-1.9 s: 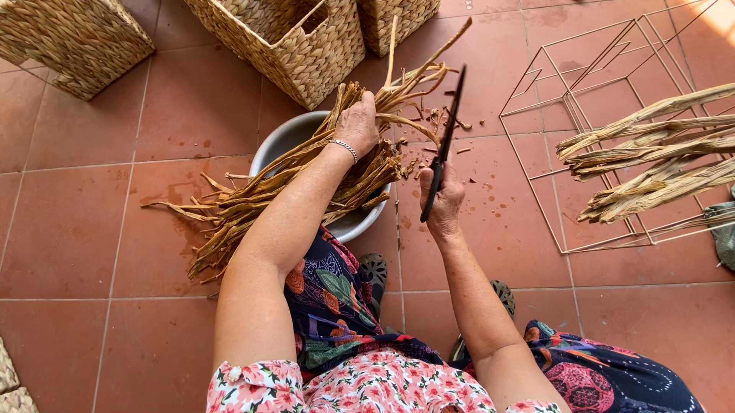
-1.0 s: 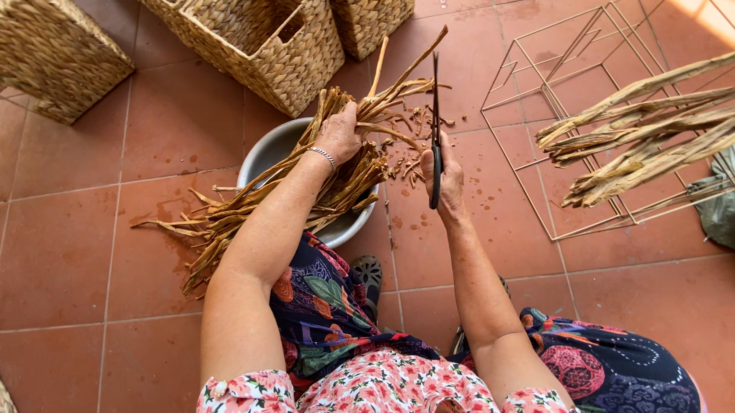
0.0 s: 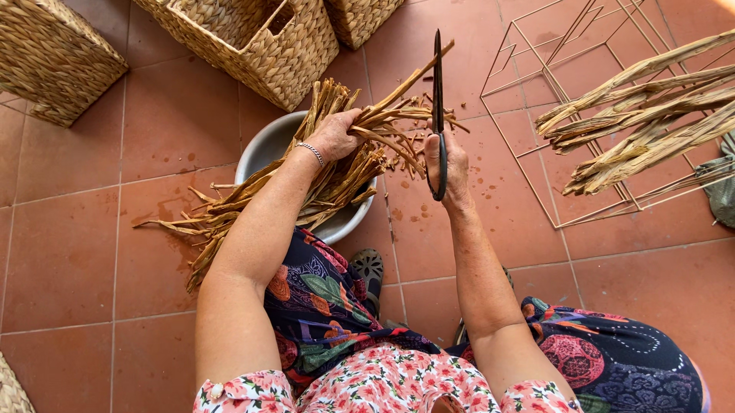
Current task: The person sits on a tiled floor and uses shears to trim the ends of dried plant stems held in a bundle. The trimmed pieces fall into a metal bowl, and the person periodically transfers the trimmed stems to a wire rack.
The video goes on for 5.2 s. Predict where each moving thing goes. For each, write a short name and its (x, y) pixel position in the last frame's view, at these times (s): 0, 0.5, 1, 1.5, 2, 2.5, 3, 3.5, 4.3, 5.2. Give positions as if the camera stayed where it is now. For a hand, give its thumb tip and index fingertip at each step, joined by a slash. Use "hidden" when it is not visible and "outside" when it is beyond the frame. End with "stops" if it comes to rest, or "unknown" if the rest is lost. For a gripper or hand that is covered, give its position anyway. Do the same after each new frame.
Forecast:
black metal shears: (439, 128) (420, 137) (406, 146) (440, 140) (437, 137) (456, 135) (398, 167) (390, 159) (393, 169) (403, 155)
bundle of dried plant stems: (327, 134) (322, 129) (318, 128) (312, 125) (314, 125) (312, 126) (306, 116) stops
left hand: (369, 134)/(372, 119) (365, 127)/(363, 115) (363, 125)/(360, 111) (342, 106)/(341, 98) (337, 105)/(336, 110) (334, 95)/(335, 108) (318, 76)/(319, 94) (328, 84)/(330, 99) (320, 79)/(325, 95) (318, 77)/(326, 97)
right hand: (431, 135)/(429, 124) (410, 149)/(416, 132) (396, 156)/(400, 159) (445, 145)/(425, 143) (451, 141)/(424, 142) (459, 135)/(437, 140) (391, 181)/(390, 165) (386, 166)/(376, 162) (410, 163)/(376, 172) (408, 163)/(389, 154)

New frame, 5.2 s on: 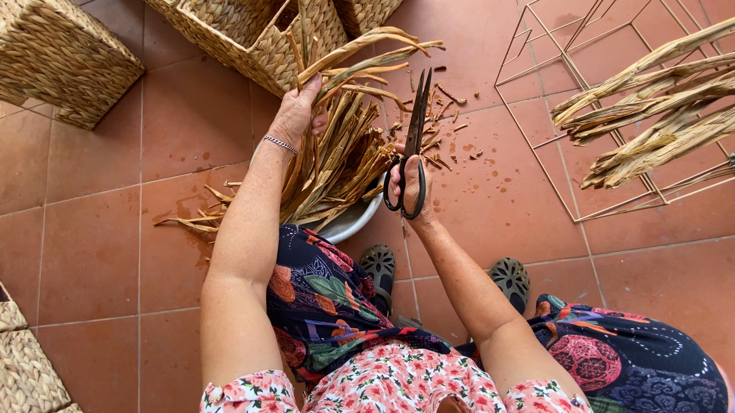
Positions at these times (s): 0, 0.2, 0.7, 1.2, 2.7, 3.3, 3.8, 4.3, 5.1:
black metal shears: (411, 149) (415, 140) (415, 134) (440, 127) (371, 169) (376, 165) (387, 155) (396, 159) (338, 192)
left hand: (318, 72)/(329, 92) (328, 82)/(332, 104) (327, 79)/(339, 96) (333, 83)/(340, 101) (333, 99)/(329, 98) (319, 71)/(326, 92) (330, 81)/(333, 100) (326, 79)/(329, 100) (324, 94)/(324, 90)
right hand: (416, 157)/(397, 148) (431, 149)/(396, 139) (448, 139)/(394, 137) (453, 132)/(419, 131) (375, 178)/(358, 173) (389, 169)/(359, 170) (406, 156)/(368, 160) (396, 163)/(381, 170) (356, 213)/(348, 187)

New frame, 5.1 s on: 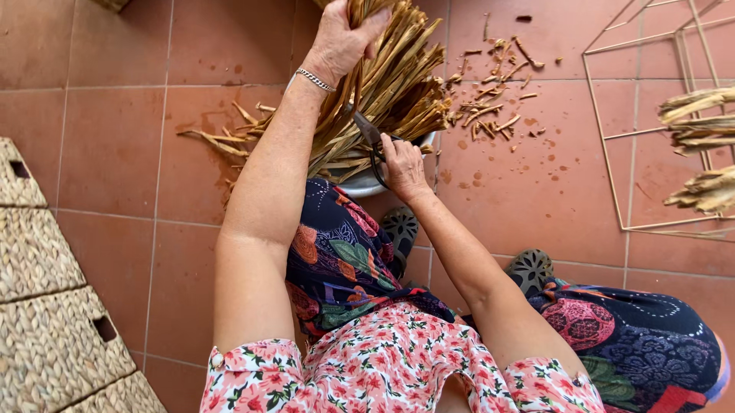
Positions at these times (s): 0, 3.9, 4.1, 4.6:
black metal shears: (371, 138) (353, 108) stops
bundle of dried plant stems: (358, 34) outside outside outside
left hand: (388, 16)/(387, 11) outside/(732, 49) (729, 69)/outside (688, 14)/outside

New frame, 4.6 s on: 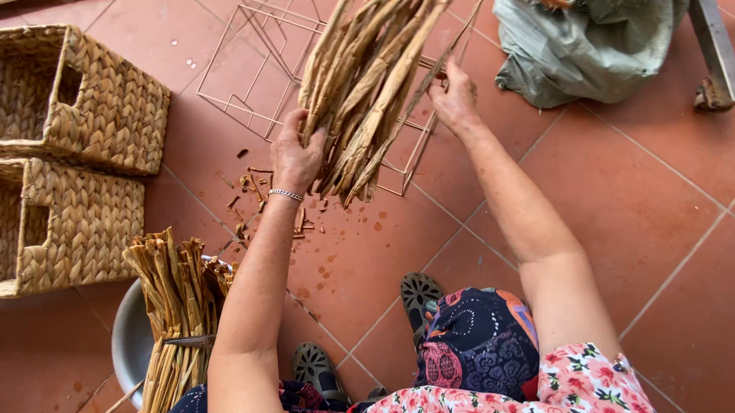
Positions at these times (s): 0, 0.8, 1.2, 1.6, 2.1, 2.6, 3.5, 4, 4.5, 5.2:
black metal shears: (201, 341) (201, 341) (201, 341) (201, 341) (201, 341) (201, 341) (228, 338) (242, 315) (265, 283) (267, 273)
bundle of dried plant stems: (365, 86) (335, 70) (328, 67) (321, 74) (308, 79) (320, 95) (252, 168) stops
bundle of golden-brown dried stems: (178, 335) (178, 335) (178, 335) (178, 335) (178, 335) (178, 335) (178, 335) (178, 335) (192, 339) (171, 353)
left hand: (322, 131)/(310, 115) (290, 120)/(277, 103) (297, 133)/(285, 117) (301, 134)/(288, 113) (268, 110)/(251, 95) (263, 106)/(253, 92) (166, 314)/(172, 312) (146, 292)/(150, 288) (202, 251)/(198, 249) (238, 257)/(242, 253)
right hand: (435, 84)/(440, 73) (393, 48)/(403, 36) (348, 29)/outside (359, 35)/(378, 5) (366, 90)/(393, 42) (380, 81)/(388, 60) (268, 346)/(256, 330) (256, 328)/(262, 300) (272, 292)/(277, 276) (272, 279)/(273, 266)

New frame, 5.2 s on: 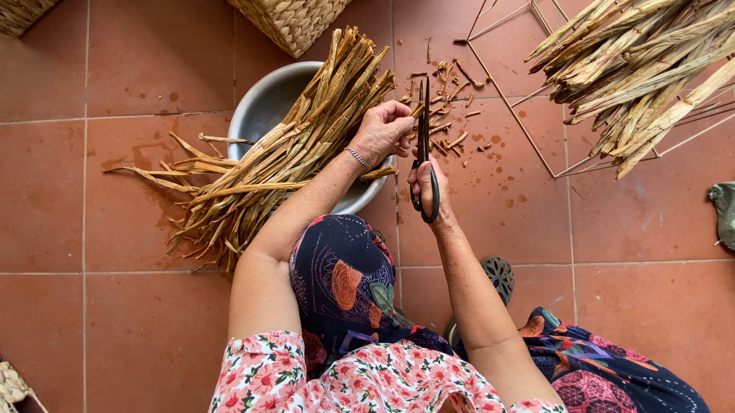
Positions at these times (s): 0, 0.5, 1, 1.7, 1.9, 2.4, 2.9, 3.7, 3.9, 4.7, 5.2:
black metal shears: (423, 153) (421, 154) (422, 155) (417, 154) (421, 155) (429, 159) (450, 154) (428, 149) (420, 147) (420, 151) (436, 141)
left hand: (413, 118)/(414, 118) (413, 119)/(407, 117) (410, 114)/(410, 115) (408, 115)/(406, 114) (409, 114)/(409, 116) (404, 113)/(403, 115) (376, 173)/(375, 165) (357, 59)/(348, 53) (366, 62)/(361, 61) (402, 107)/(402, 113) (336, 46)/(324, 43)
right hand: (426, 160)/(414, 151) (420, 165)/(417, 150) (420, 164)/(418, 148) (415, 165)/(416, 145) (414, 164)/(415, 149) (422, 162)/(419, 169) (444, 157)/(433, 159) (419, 160)/(421, 154) (413, 156)/(411, 147) (412, 155)/(411, 165) (431, 146)/(422, 150)

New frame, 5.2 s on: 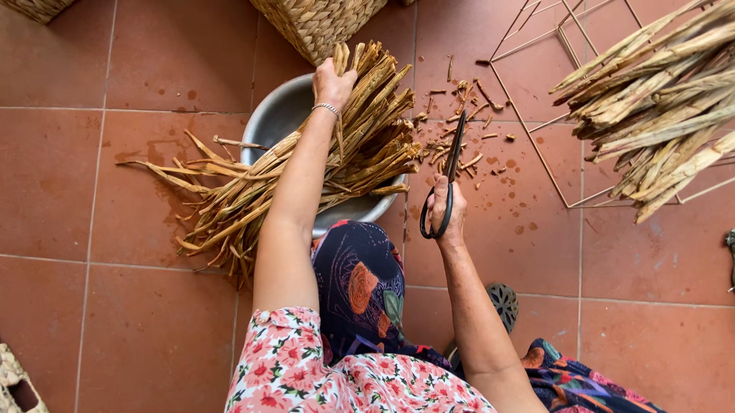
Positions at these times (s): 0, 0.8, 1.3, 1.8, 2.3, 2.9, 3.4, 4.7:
black metal shears: (448, 176) (434, 171) (479, 155) (497, 158) (448, 171) (433, 179) (443, 177) (423, 165)
bundle of golden-brown dried stems: (301, 155) (312, 159) (318, 174) (341, 173) (335, 171) (337, 170) (352, 177) (313, 153)
left hand: (354, 70)/(342, 66) (414, 128)/(417, 124) (429, 171)/(431, 163) (436, 178)/(438, 173) (417, 126)/(416, 125) (417, 117)/(415, 120) (395, 101)/(400, 111) (404, 110)/(404, 108)
right hand: (442, 179)/(433, 180) (425, 178)/(423, 168) (441, 169)/(463, 146) (454, 174)/(476, 150) (448, 181)/(436, 160) (428, 197)/(427, 162) (436, 187)/(425, 175) (416, 172)/(412, 161)

